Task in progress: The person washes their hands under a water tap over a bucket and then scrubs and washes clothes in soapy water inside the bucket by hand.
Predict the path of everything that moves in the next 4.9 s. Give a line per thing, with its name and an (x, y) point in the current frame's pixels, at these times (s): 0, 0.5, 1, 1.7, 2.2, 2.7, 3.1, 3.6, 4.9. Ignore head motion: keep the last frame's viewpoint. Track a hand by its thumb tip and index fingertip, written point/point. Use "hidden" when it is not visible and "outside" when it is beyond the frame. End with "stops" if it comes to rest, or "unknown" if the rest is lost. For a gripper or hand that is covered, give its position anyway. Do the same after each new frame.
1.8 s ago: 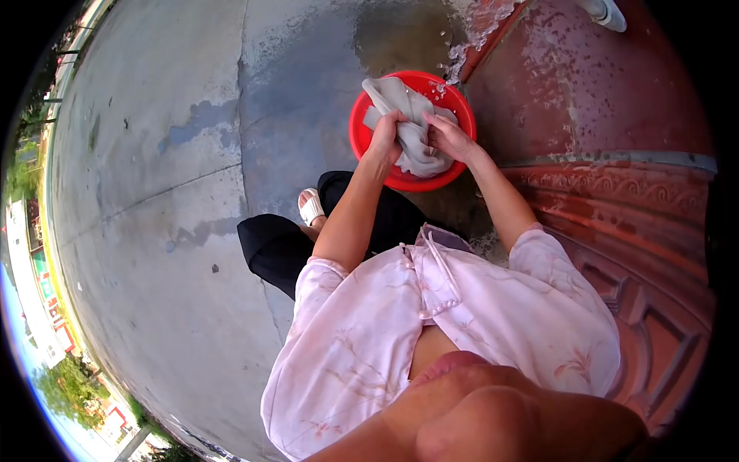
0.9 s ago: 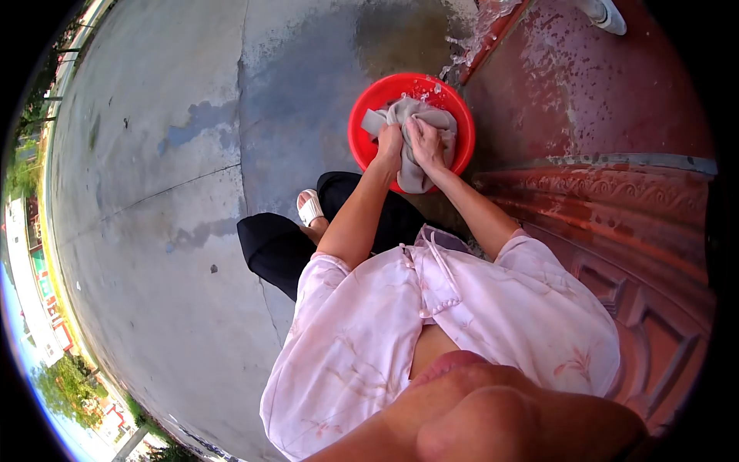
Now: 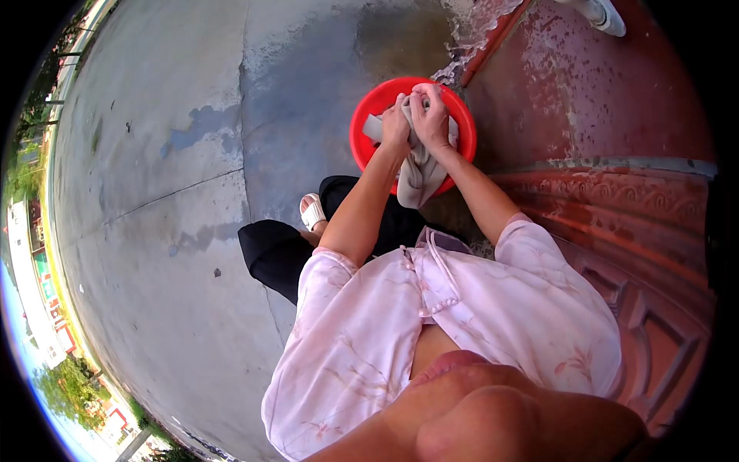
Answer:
light grey garment: (418, 152) (418, 156) (412, 152) (417, 154) (407, 148) (416, 146) (420, 147) (418, 159) (401, 149)
left hand: (405, 90)/(421, 101) (393, 97)/(411, 103) (386, 98)/(394, 102) (406, 91)/(420, 97) (361, 90)/(378, 90) (391, 117)/(399, 126) (411, 118)/(416, 123) (439, 142)/(434, 135) (366, 109)/(364, 107)
right hand: (420, 86)/(424, 84) (400, 105)/(401, 99) (391, 113)/(399, 113) (424, 90)/(425, 96) (415, 120)/(408, 120) (396, 120)/(403, 124) (427, 91)/(405, 95) (401, 105)/(395, 94) (415, 99)/(408, 101)

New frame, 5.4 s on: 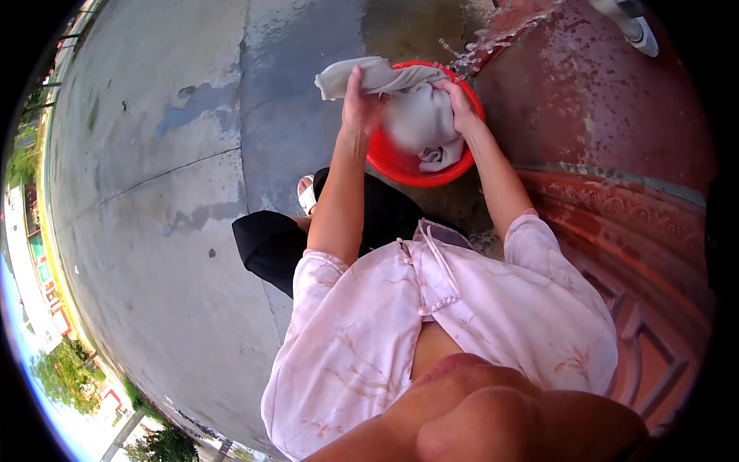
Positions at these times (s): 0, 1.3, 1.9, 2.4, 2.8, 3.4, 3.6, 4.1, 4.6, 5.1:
light grey garment: (413, 112) (412, 129) (414, 122) (415, 134) (415, 123) (420, 133) (412, 130) (416, 129) stops
left hand: (354, 64)/(376, 58) (388, 123)/(397, 127) (403, 144)/(398, 124) (407, 122)/(390, 106) (404, 150)/(399, 129) (408, 116)/(389, 100) (429, 164)/(406, 118) (424, 154)/(408, 125) (411, 143)/(400, 118) (425, 144)/(411, 115)
right hand: (436, 82)/(423, 80) (403, 103)/(398, 107) (411, 121)/(419, 109) (416, 118)/(418, 109) (409, 133)/(420, 113) (415, 110)/(417, 104) (415, 124)/(416, 116) (415, 106)/(435, 86) (422, 103)/(429, 95) (426, 133)/(438, 127)

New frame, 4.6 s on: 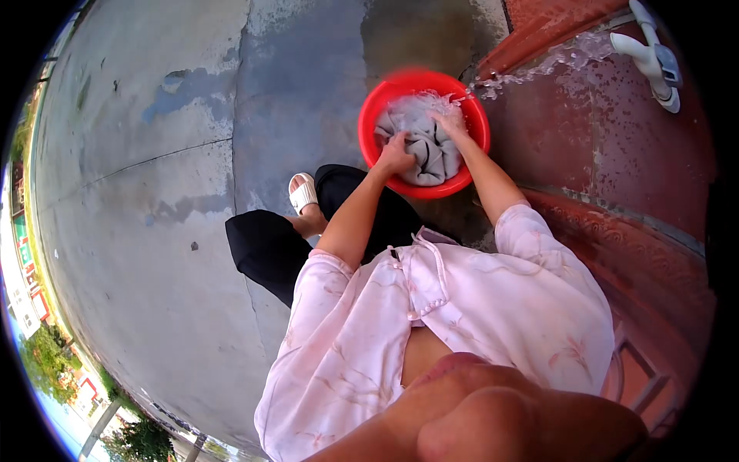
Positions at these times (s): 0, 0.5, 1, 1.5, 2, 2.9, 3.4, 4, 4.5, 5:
left hand: (414, 152)/(405, 125) (429, 154)/(418, 123) (376, 139)/(365, 130) (418, 160)/(415, 131) (413, 151)/(424, 132) (425, 179)/(419, 147) (402, 146)/(406, 130) (415, 124)/(402, 116) (422, 147)/(416, 136) (414, 112)/(410, 108)
right hand: (429, 112)/(436, 104) (431, 143)/(444, 139) (434, 123)/(441, 122) (443, 151)/(456, 131) (424, 150)/(428, 147) (417, 134)/(424, 112) (411, 121)/(417, 120) (435, 152)/(434, 136) (428, 139)/(430, 134) (425, 127)/(421, 119)

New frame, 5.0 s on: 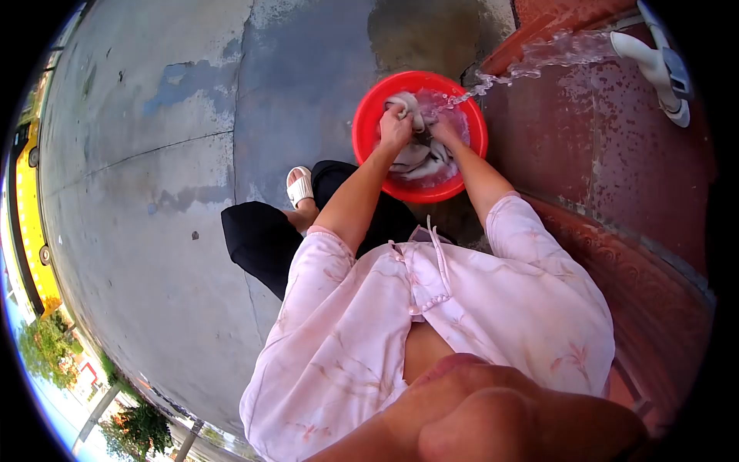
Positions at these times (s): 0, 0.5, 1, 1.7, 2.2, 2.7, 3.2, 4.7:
light grey garment: (416, 141) (414, 143) (419, 126) (421, 148) (411, 124) (417, 138) (416, 156) (422, 138)
left hand: (410, 111)/(407, 106) (440, 200)/(443, 184) (418, 164)/(412, 134) (415, 134)/(403, 118) (412, 154)/(404, 132) (404, 126)/(387, 116) (416, 109)/(383, 97) (399, 129)/(396, 122)
right hand: (423, 125)/(419, 117) (428, 153)/(433, 133) (425, 140)/(434, 129) (431, 149)/(428, 137) (411, 129)/(430, 112) (414, 112)/(425, 113) (415, 161)/(418, 156) (436, 102)/(435, 97)

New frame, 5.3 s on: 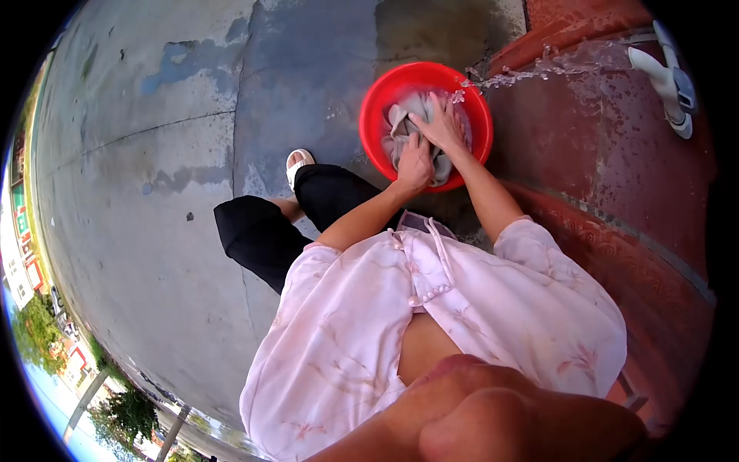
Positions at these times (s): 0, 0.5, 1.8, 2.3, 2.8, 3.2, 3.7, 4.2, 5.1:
light grey garment: (418, 133) (416, 129) (421, 130) (418, 137) (432, 126) (441, 139) (424, 124) (425, 130) (422, 123)
left hand: (432, 157)/(429, 138) (422, 135)/(420, 120) (425, 144)/(401, 123) (419, 126)/(398, 120) (419, 128)/(410, 129) (428, 107)/(424, 102) (417, 131)/(401, 108) (400, 119)/(391, 129) (447, 159)/(443, 140)
right hand: (414, 117)/(433, 94) (410, 101)/(421, 96) (410, 127)/(429, 106) (418, 106)/(427, 104) (431, 98)/(439, 96) (446, 146)/(457, 148) (423, 127)/(430, 129) (423, 98)/(430, 101) (435, 111)/(443, 99)

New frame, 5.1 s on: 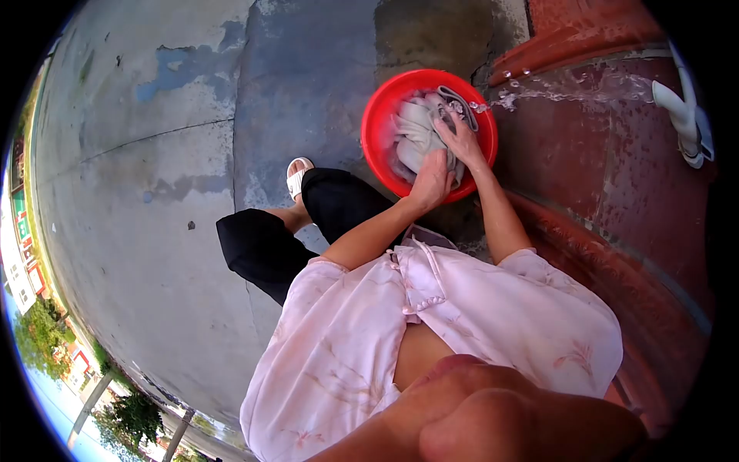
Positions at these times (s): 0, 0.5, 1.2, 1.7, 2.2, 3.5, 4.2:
left hand: (451, 170)/(447, 151) (432, 160)/(432, 155) (403, 141)/(397, 142) (421, 158)/(416, 137) (409, 149)/(384, 124) (434, 159)/(424, 138) (411, 143)/(402, 142)
right hand: (438, 120)/(446, 107) (414, 125)/(428, 116) (435, 116)/(444, 106) (430, 140)/(435, 126) (423, 125)/(427, 123) (421, 128)/(432, 111) (429, 93)/(437, 96)

